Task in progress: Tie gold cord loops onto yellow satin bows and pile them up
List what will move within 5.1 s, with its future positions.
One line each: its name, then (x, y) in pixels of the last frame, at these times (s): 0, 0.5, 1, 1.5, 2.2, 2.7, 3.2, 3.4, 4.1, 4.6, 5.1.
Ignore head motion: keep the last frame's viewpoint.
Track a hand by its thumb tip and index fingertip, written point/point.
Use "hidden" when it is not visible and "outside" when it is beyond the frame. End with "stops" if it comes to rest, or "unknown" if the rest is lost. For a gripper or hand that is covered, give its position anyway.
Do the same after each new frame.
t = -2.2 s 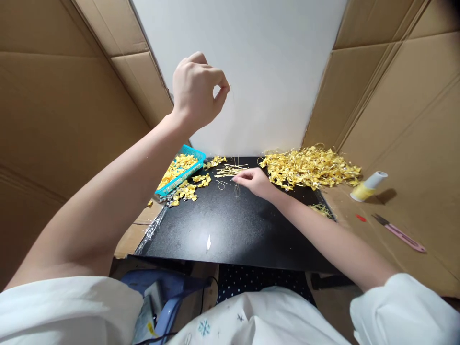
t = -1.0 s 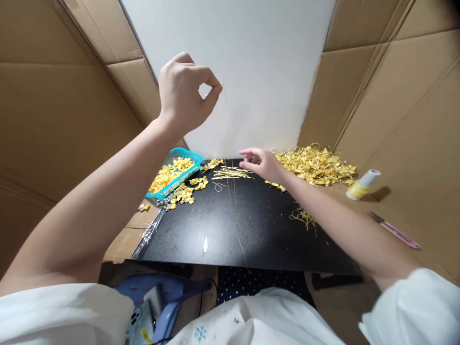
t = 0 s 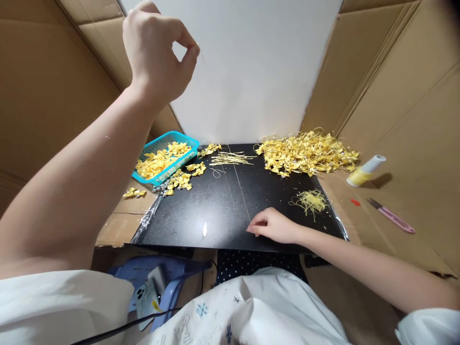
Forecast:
long gold cord: (234, 165) (232, 153) (229, 146) (244, 174) (218, 210) (221, 213) (212, 206) stops
left hand: (200, 56)/(197, 47) (203, 44)/(200, 31) (210, 41)/(207, 36) (186, 160)/(181, 159) (168, 208)/(164, 212) (154, 213)/(157, 209) (275, 203)/(274, 209) (267, 196)/(259, 207) (265, 197)/(255, 205) (260, 198)/(249, 202) (260, 195)/(249, 201)
right hand: (247, 229)/(251, 236) (266, 193)/(262, 186) (222, 169)/(223, 157) (300, 190)/(316, 200) (277, 213)/(283, 223) (271, 213)/(279, 223) (267, 201)/(272, 210) (273, 199)/(278, 206) (266, 202)/(267, 208) (279, 193)/(281, 201) (260, 202)/(261, 202)

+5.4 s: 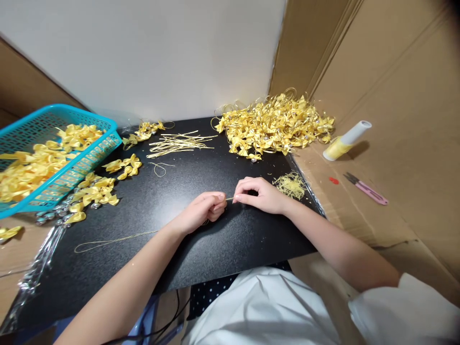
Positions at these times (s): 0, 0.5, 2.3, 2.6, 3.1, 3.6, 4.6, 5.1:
long gold cord: (154, 232) (154, 232) (175, 227) (178, 228) (177, 229) (177, 230) (175, 231) (171, 239)
pink thread snips: (367, 189) (367, 189) (372, 191) (379, 194) (381, 194) (375, 196) (368, 196) (368, 196)
left hand: (225, 199)/(213, 210) (225, 202)/(212, 209) (237, 208)/(225, 226) (245, 222)/(236, 238) (239, 234)/(229, 248) (236, 242)/(230, 251) (122, 251)/(99, 222) unknown
right hand: (235, 198)/(237, 205) (245, 192)/(251, 201) (376, 199)/(371, 192) (381, 201)/(379, 197) (382, 201)/(383, 196) (377, 203)/(376, 199) (256, 253)/(247, 235) (274, 253)/(265, 231)

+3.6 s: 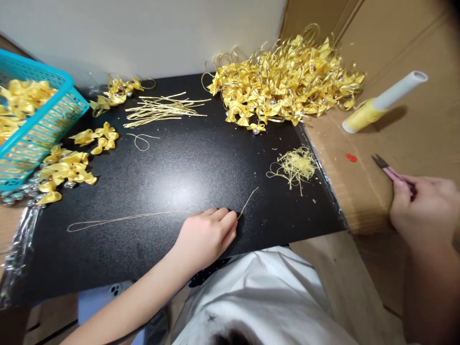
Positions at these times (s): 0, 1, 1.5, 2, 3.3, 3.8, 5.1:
long gold cord: (165, 213) (162, 215) (159, 222) (180, 220) (163, 221) stops
left hand: (234, 224)/(226, 232) (105, 235)/(64, 206) unknown
right hand: (395, 183)/(393, 179) (255, 236)/(245, 218) (274, 235)/(265, 213) (273, 231)/(261, 210) (268, 212)/(263, 205) (263, 205)/(265, 207) (268, 210)/(267, 213)

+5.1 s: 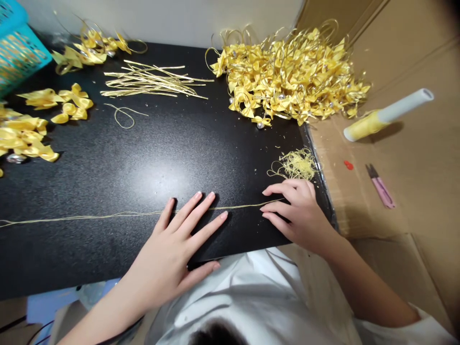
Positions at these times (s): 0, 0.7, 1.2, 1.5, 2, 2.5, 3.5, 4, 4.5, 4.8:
left hand: (215, 257)/(227, 217) (244, 247)/(250, 206) (244, 247)/(250, 206) unknown
right hand: (265, 210)/(264, 212) (268, 211)/(265, 211) (267, 215)/(262, 211) (267, 215)/(262, 213) (255, 201)/(256, 205) (261, 194)/(259, 199) (255, 199)/(258, 203) (261, 201)/(264, 206) (265, 207)/(268, 206) (263, 201)/(266, 199)

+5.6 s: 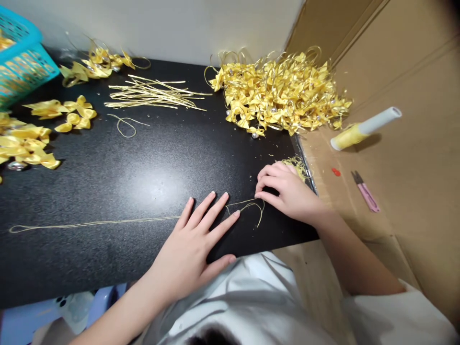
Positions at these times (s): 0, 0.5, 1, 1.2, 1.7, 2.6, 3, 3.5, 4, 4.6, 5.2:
long gold cord: (144, 220) (148, 218) (154, 217) (154, 218) (153, 217) (180, 210) (176, 201) (163, 203) (160, 203) stops
left hand: (230, 253)/(239, 214) (231, 252)/(238, 211) (256, 256)/(267, 218) (258, 251)/(267, 213) (258, 251)/(268, 214) (18, 269)/outside (16, 258)/(2, 222) (13, 255)/outside (13, 255)/outside (8, 257)/outside (9, 257)/outside
right hand: (258, 191)/(261, 195) (269, 214)/(262, 205) (282, 211)/(272, 207) (267, 202)/(264, 204) (259, 190)/(260, 194) (267, 215)/(258, 199) (269, 213)/(261, 198) (277, 211)/(269, 197) (271, 220)/(262, 195) (267, 228)/(265, 197) (272, 224)/(264, 199)

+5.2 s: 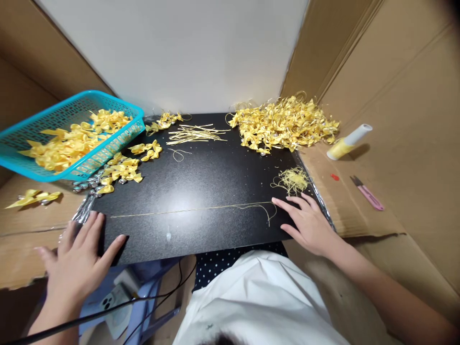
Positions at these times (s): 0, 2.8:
right hand: (282, 221)/(273, 200) (302, 217)/(291, 206)

